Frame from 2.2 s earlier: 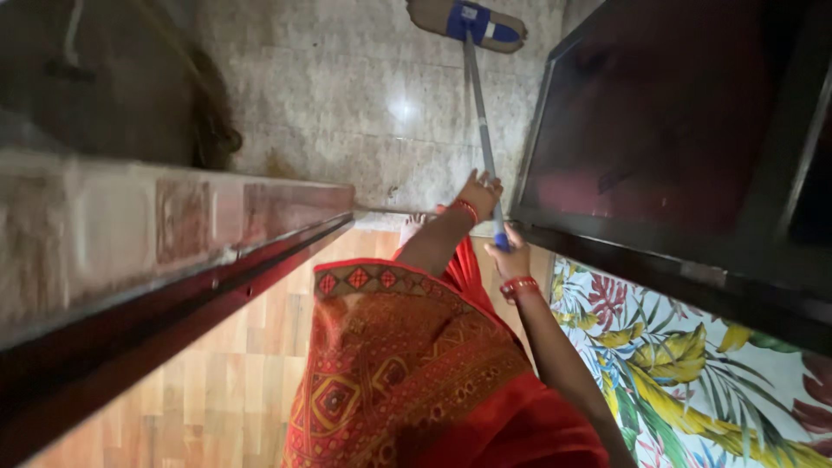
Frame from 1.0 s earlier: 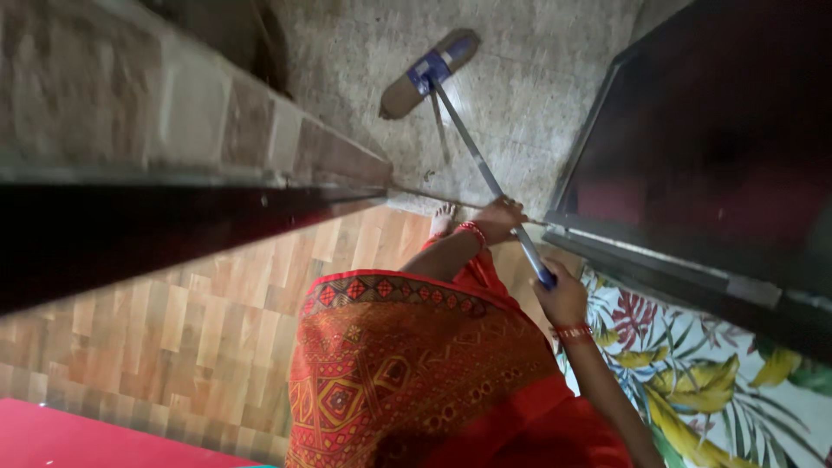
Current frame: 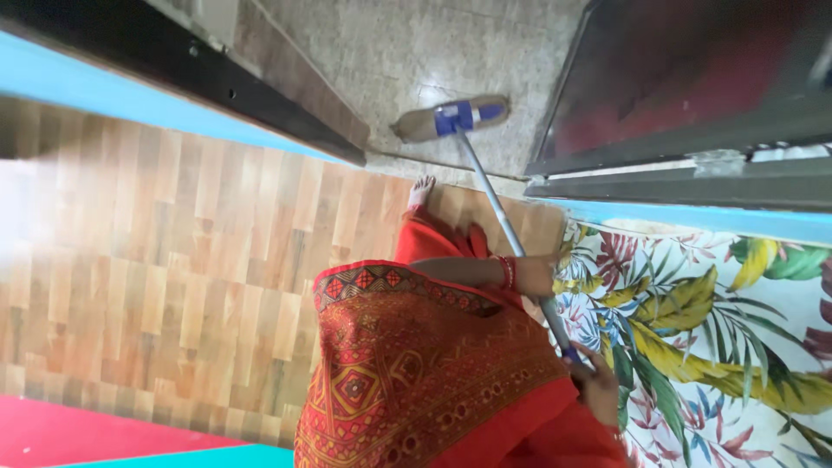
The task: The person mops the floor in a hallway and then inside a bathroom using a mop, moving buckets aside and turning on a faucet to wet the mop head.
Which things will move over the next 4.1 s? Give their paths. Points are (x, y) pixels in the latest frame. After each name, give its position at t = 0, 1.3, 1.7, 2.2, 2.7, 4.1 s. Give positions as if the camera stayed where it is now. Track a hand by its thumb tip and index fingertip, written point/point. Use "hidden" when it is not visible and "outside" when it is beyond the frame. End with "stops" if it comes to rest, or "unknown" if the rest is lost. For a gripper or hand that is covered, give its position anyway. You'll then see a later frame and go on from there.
flat mop with grey pole and blue-brown head: (495, 204) (491, 5) (458, 70) (431, 63) outside outside
left hand: (539, 299)/(539, 292) (508, 126)/(508, 124) (457, 167)/(437, 157) (376, 152)/(369, 144) (433, 35)/(427, 30) outside
right hand: (568, 362)/(572, 348) (502, 117)/(507, 105) (453, 166)/(449, 155) (376, 161)/(372, 157) (452, 48)/(454, 45) outside

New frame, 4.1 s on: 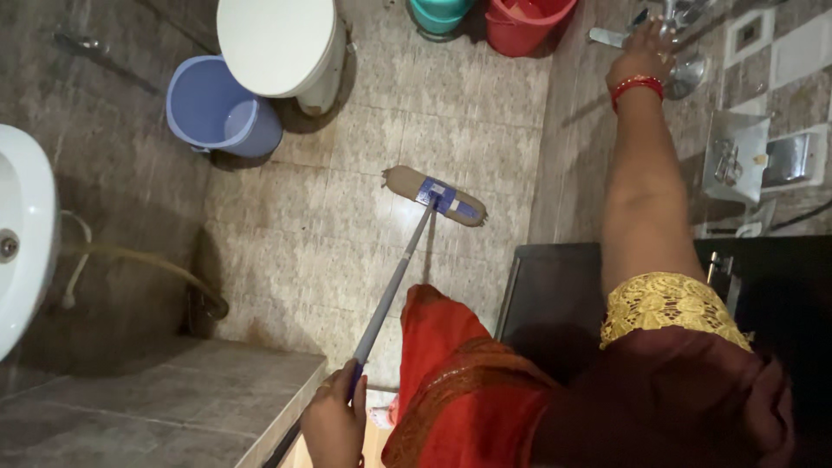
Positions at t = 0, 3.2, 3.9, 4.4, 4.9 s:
flat mop with grey pole and blue-brown head: (410, 251) (411, 249) (405, 293) (392, 344) (399, 376)
left hand: (362, 377)/(353, 360) (392, 362)/(388, 340) (397, 391)/(390, 375) (394, 427)/(383, 417) outside
right hand: (621, 63)/(643, 17) (630, 29)/outside (631, 33)/(642, 21) (493, 191)/(542, 147) outside

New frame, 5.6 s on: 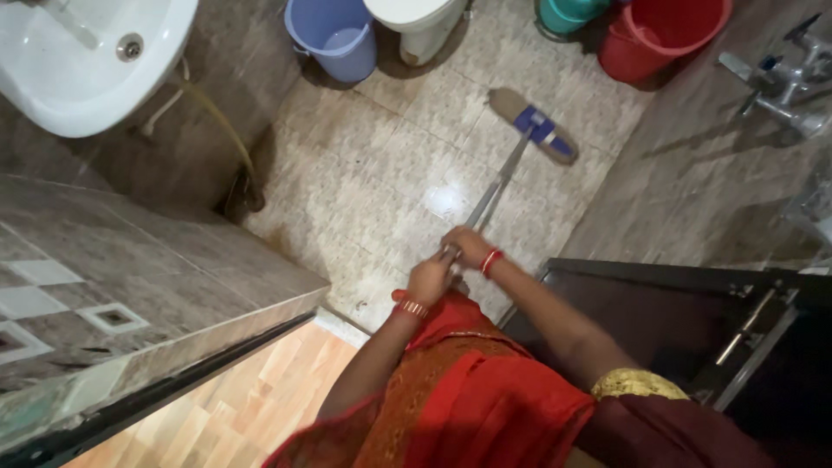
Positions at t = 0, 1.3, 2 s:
flat mop with grey pole and blue-brown head: (507, 169) (469, 260) (528, 202)
left hand: (450, 270)/(457, 252) (378, 366)/(393, 341) (456, 287)/(462, 268)
right hand: (448, 258)/(443, 248) (389, 351)/(375, 341) (750, 109)/(762, 99)

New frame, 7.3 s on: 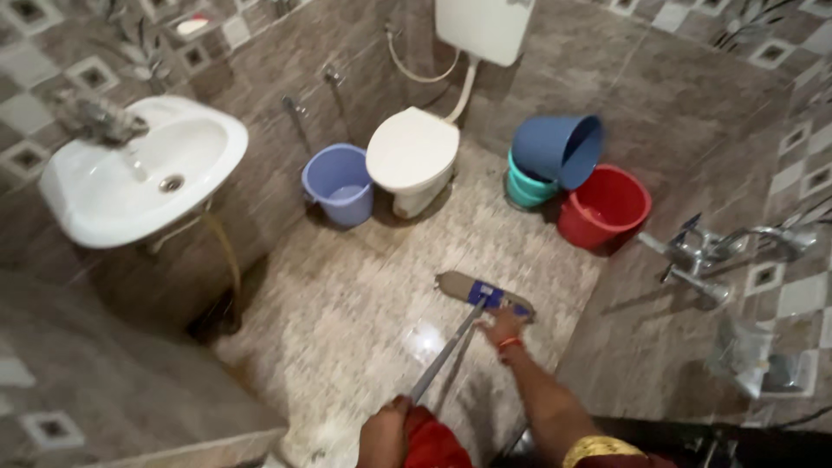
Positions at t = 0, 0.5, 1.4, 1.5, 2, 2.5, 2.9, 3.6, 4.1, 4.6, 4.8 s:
flat mop with grey pole and blue-brown head: (455, 338) (433, 404) (471, 361) (481, 346) (454, 398) outside (346, 426) (372, 362) outside (419, 390) (449, 321)
left hand: (398, 415)/(408, 401) outside (412, 452)/(422, 437) (434, 423)/(440, 415) outside outside outside outside outside outside (437, 426)/(438, 414)
right hand: (476, 317)/(489, 303) (399, 424)/(409, 411) (429, 430)/(431, 397) (444, 412)/(451, 375) outside/(401, 442) outside outside (368, 462)/(362, 445) outside outside/(384, 462) (434, 400)/(431, 381)

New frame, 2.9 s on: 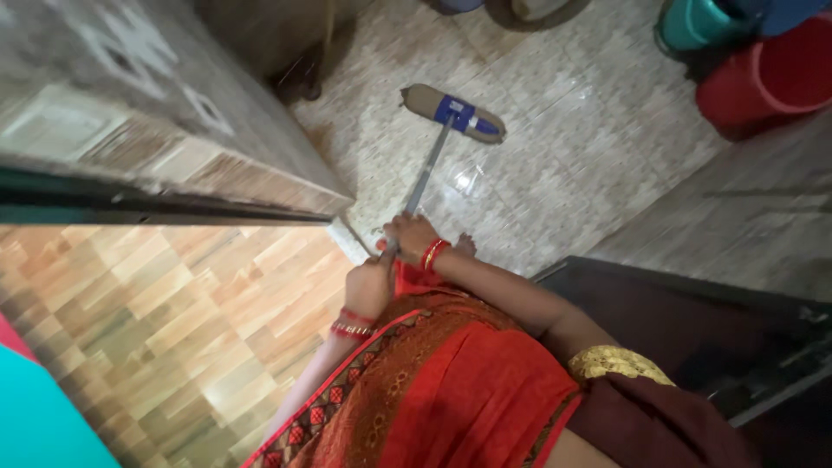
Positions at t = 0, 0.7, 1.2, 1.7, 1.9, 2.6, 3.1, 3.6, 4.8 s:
flat mop with grey pole and blue-brown head: (430, 162) (469, 115) (424, 242) (513, 151) (560, 102) (491, 197) (507, 194) (588, 149) (532, 176)
left hand: (392, 267)/(392, 242) (431, 225)/(435, 204) (351, 346)/(356, 329) (448, 230)/(458, 213) (508, 196)/(512, 187) (372, 280)/(398, 259) (399, 264)/(422, 247) (492, 231)/(507, 217) (414, 220)/(434, 212)
right hand: (395, 250)/(390, 232) (435, 204)/(434, 190) (371, 314)/(373, 302) (450, 209)/(457, 202) (510, 177)/(515, 159) (405, 257)/(408, 241) (424, 244)/(427, 228) (509, 220)/(516, 196) (439, 207)/(441, 201)

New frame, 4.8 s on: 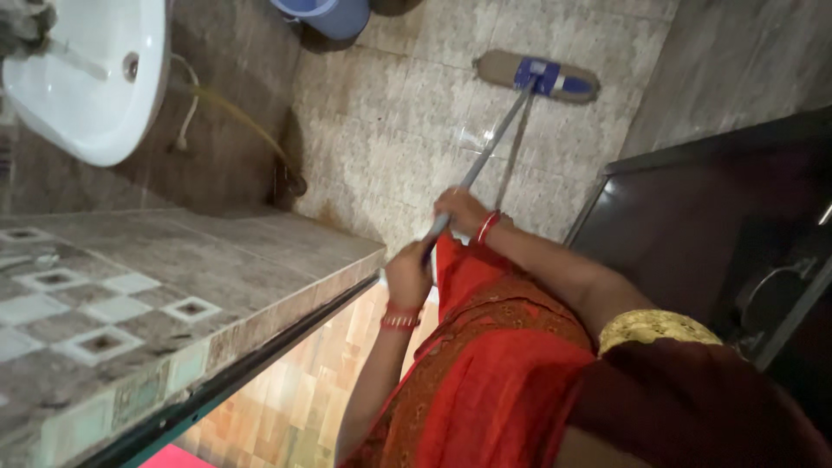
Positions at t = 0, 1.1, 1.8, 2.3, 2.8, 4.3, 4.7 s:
flat mop with grey pole and blue-brown head: (493, 143) (465, 216) (531, 94) (515, 138) (465, 215) (448, 256) (450, 180)
left hand: (428, 253)/(437, 236) (388, 345)/(397, 324) (469, 190)/(478, 176) (438, 241)/(453, 222) (392, 313)/(406, 292) (411, 404)/(411, 379) (430, 311)/(429, 290)
right hand: (444, 221)/(441, 216) (417, 296)/(411, 286) (493, 166)/(488, 152) (477, 196)/(469, 191) (429, 261)/(420, 255) (428, 324)/(425, 319) (431, 249)/(431, 242)

